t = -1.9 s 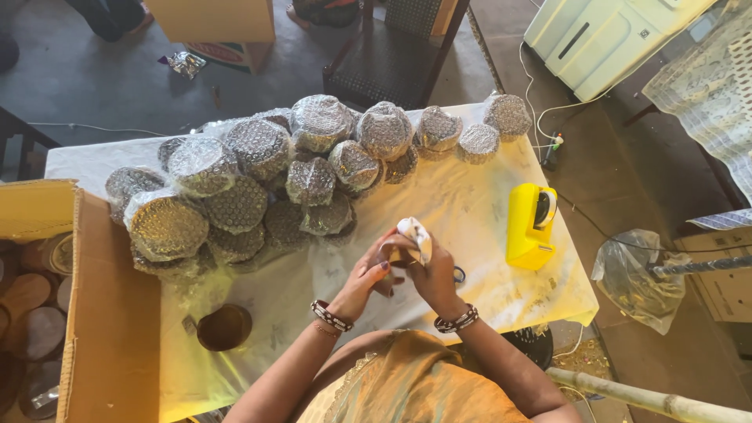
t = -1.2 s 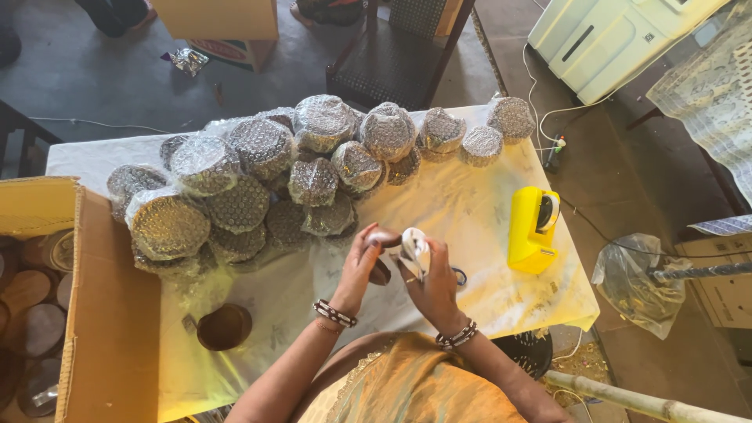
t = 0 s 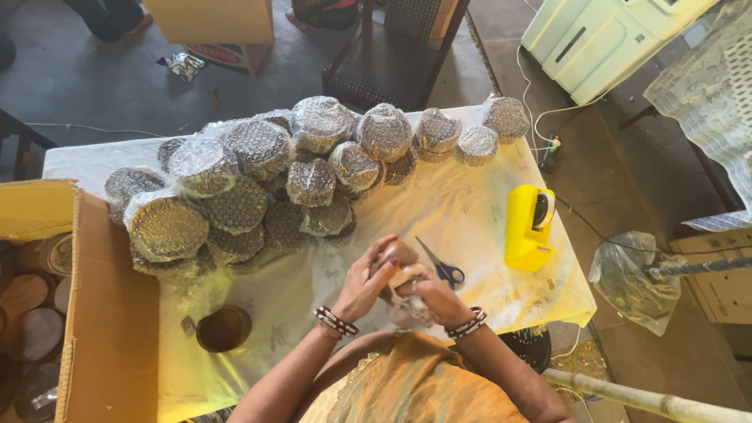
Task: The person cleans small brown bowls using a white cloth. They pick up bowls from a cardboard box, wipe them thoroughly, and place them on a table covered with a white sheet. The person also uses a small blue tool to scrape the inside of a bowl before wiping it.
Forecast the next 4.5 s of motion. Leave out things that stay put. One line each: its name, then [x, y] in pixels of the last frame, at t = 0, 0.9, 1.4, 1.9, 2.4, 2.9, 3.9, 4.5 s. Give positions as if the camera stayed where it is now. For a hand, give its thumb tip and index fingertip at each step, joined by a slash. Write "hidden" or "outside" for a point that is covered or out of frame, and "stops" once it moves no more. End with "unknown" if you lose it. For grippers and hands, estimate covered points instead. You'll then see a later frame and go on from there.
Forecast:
small brown bowl: [396, 261] [390, 293] [380, 259] [408, 268] [404, 270] [402, 270] [404, 276] [403, 277]
white cloth: [409, 291] [397, 261] [415, 258] [414, 286] [412, 295] [413, 296] [415, 246] [412, 245]
left hand: [393, 263]/[394, 237] [389, 274]/[391, 253] [379, 254]/[370, 231] [415, 270]/[397, 241] [409, 268]/[392, 242] [409, 271]/[395, 244] stops
right hand: [400, 288]/[389, 278] [405, 273]/[404, 246] [417, 268]/[425, 251] [403, 295]/[402, 281] [399, 299]/[395, 282] [406, 297]/[391, 277] [417, 257]/[411, 234] [415, 259]/[409, 234]

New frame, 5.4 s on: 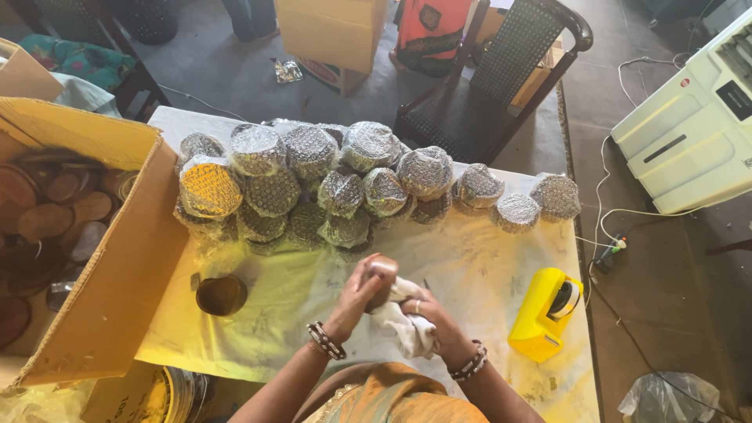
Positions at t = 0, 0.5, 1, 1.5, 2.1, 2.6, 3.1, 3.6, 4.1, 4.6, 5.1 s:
small brown bowl: [378, 284] [387, 307] [385, 309] [391, 287] [380, 279] [387, 307] [380, 295] [371, 288] [371, 296] [366, 289] [372, 298]
white cloth: [405, 317] [406, 280] [404, 284] [390, 321] [380, 302] [405, 285] [383, 284] [385, 321] [375, 302] [368, 322] [397, 294]
left hand: [382, 278]/[381, 255] [387, 290]/[392, 269] [380, 288]/[393, 273] [391, 290]/[387, 257] [379, 276]/[380, 253] [390, 299]/[393, 269] [376, 282]/[377, 269] [371, 283]/[369, 264] [376, 292]/[373, 266] [345, 266]/[364, 272] [355, 279]/[370, 268]
right hand: [401, 308]/[383, 295] [411, 278]/[401, 265] [411, 285]/[408, 266] [394, 305]/[392, 285] [391, 303]/[394, 287] [412, 280]/[409, 266] [391, 301]/[389, 281] [386, 312]/[373, 288] [384, 299]/[391, 288] [370, 336]/[373, 320] [388, 295]/[397, 274]

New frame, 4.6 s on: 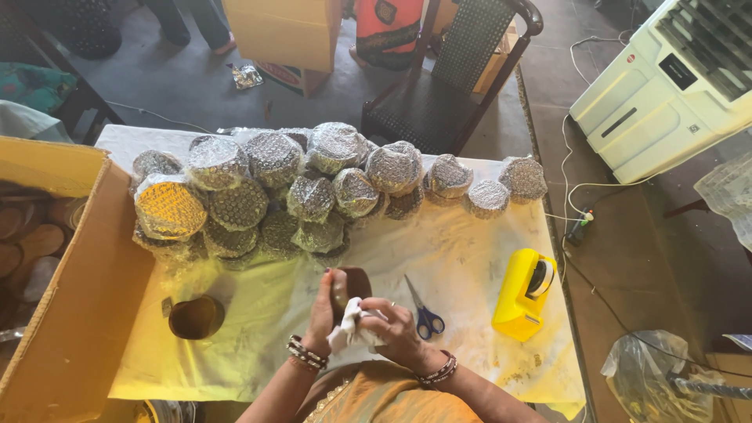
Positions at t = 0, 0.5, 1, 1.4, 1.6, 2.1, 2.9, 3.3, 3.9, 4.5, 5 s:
small brown bowl: [350, 291] [357, 299] [362, 309] [348, 288] [367, 299] [369, 298] [364, 299] [367, 298] [369, 306] [362, 305] [356, 298]
white cloth: [355, 324] [382, 292] [374, 285] [373, 302] [370, 308] [379, 326] [369, 327] [377, 328] [375, 277] [382, 283] [373, 305]
left hand: [326, 271]/[346, 275] [338, 282]/[352, 270] [354, 288]/[364, 274] [345, 278]/[342, 258] [354, 282]/[366, 269] [371, 296]/[362, 268] [358, 287]/[360, 270] [360, 288]/[365, 272] [365, 288]/[363, 272] [349, 284]/[364, 280] [351, 284]/[353, 268]
right hand: [359, 338]/[360, 322] [372, 294]/[379, 272] [381, 290]/[380, 268] [383, 291]/[383, 271] [370, 309]/[363, 293] [372, 312]/[361, 304] [358, 333]/[356, 299] [371, 315]/[360, 299] [381, 288]/[375, 261] [386, 281]/[389, 263] [365, 318]/[358, 299]

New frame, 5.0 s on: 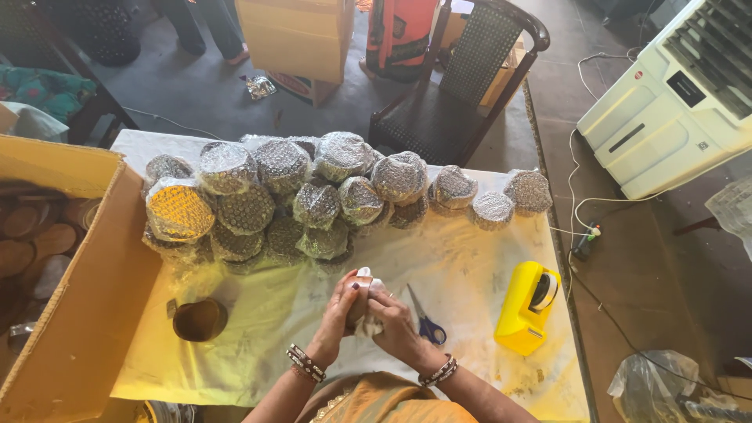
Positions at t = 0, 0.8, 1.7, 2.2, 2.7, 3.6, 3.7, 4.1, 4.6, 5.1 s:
small brown bowl: [358, 301] [351, 298] [357, 288] [345, 285] [363, 290] [365, 289] [365, 293] [365, 301] [340, 298] [327, 303]
white cloth: [375, 308] [380, 304] [386, 296] [372, 310] [388, 287] [368, 303] [370, 309] [377, 336] [395, 312] [390, 310]
left hand: [354, 287]/[357, 271] [344, 283]/[348, 268] [353, 279]/[352, 258] [337, 273]/[338, 253] [353, 281]/[356, 257] [362, 282]/[360, 258] [361, 285]/[359, 262] [369, 294]/[358, 269] [322, 284]/[333, 282] [314, 303]/[301, 290]
right hand: [367, 320]/[360, 302] [382, 307]/[378, 284] [386, 281]/[380, 263] [384, 312]/[379, 297] [394, 288]/[390, 262] [365, 311]/[355, 288] [368, 324]/[364, 297] [371, 321]/[359, 309] [408, 297]/[399, 280] [383, 328]/[387, 300]

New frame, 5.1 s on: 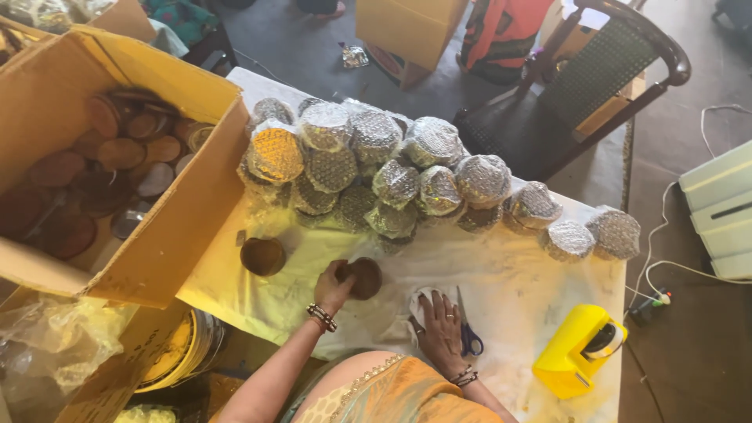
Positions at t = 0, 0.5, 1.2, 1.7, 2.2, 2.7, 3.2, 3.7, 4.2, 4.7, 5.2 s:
white cloth: [423, 305] [423, 305] [424, 305] [424, 303] [404, 297] [400, 300] [401, 299] [402, 297] [403, 297] [401, 295] [397, 287]
round dark brown lid: hidden hidden hidden hidden hidden hidden hidden hidden [210, 170] [169, 130] [287, 211]
left hand: [352, 274]/[343, 259] [344, 275]/[343, 262] [350, 278]/[343, 263] [269, 241]/[276, 213] [126, 136]/[121, 125] [192, 170]/[182, 155] [213, 189]/[196, 160] [186, 225]/[193, 204] [211, 181]/[214, 168] [158, 118]/[167, 107] [286, 206]/[297, 195]
right hand: [411, 320]/[423, 295] [413, 315]/[422, 296] [414, 316]/[424, 296] [422, 315]/[429, 291] [400, 308]/[410, 289] [392, 309]/[408, 292] [391, 309]/[408, 291] [392, 307]/[408, 290] [394, 307]/[409, 291] [391, 304]/[408, 288] [387, 298]/[403, 282]

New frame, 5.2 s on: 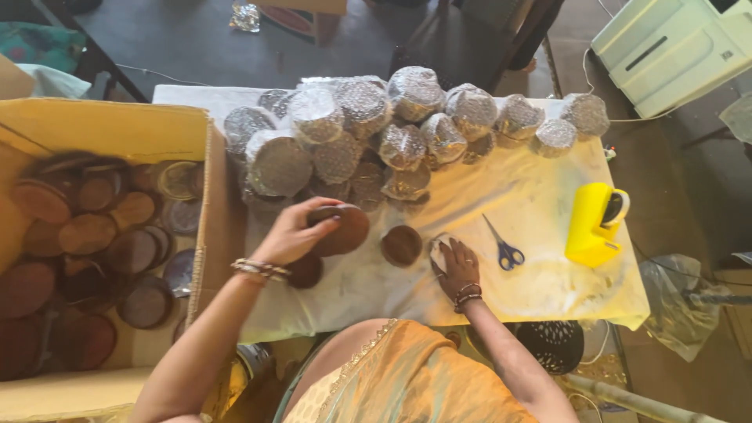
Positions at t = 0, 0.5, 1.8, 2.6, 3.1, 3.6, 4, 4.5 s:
round dark brown lid: [337, 227] [387, 244] [352, 234] stops
left hand: [336, 222]/[340, 207] [390, 237]/[386, 226] [380, 248]/[375, 226] [127, 217]/[113, 204] [162, 209]/[164, 199] [165, 215]/[158, 187] [165, 211]/[155, 193] [176, 206]/[143, 180]

